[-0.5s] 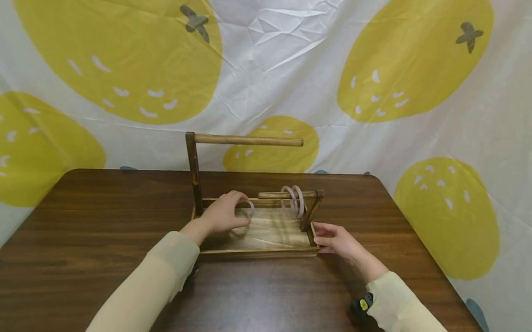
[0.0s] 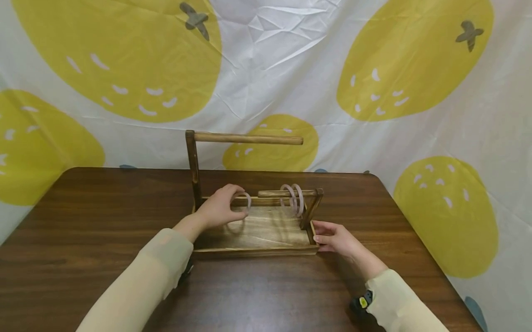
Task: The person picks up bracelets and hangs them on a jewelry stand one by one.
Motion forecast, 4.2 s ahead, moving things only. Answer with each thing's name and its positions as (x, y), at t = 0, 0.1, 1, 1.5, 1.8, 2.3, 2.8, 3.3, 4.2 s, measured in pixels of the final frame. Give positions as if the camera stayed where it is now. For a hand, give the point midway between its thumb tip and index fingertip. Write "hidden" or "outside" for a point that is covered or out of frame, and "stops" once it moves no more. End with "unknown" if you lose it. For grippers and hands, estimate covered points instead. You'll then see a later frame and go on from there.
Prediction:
pale pink translucent bangle: (240, 205) (240, 204) (236, 198) (237, 195) (236, 193) (238, 193) (241, 192) (246, 191) (258, 190)
left hand: (251, 201) (250, 200) (247, 194) (248, 191) (248, 190) (249, 190) (252, 190) (256, 188) (268, 188)

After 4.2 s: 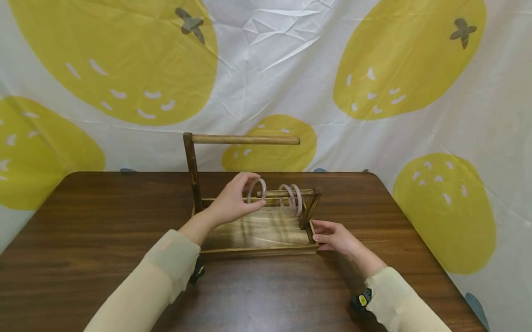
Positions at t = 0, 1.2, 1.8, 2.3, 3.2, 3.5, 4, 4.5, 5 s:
pale pink translucent bangle: (257, 191) (272, 191) (276, 192) (279, 194) (280, 196) stops
left hand: (266, 189) (279, 190) (282, 191) (284, 192) (284, 195) (284, 194) (285, 190) (277, 190) (265, 194)

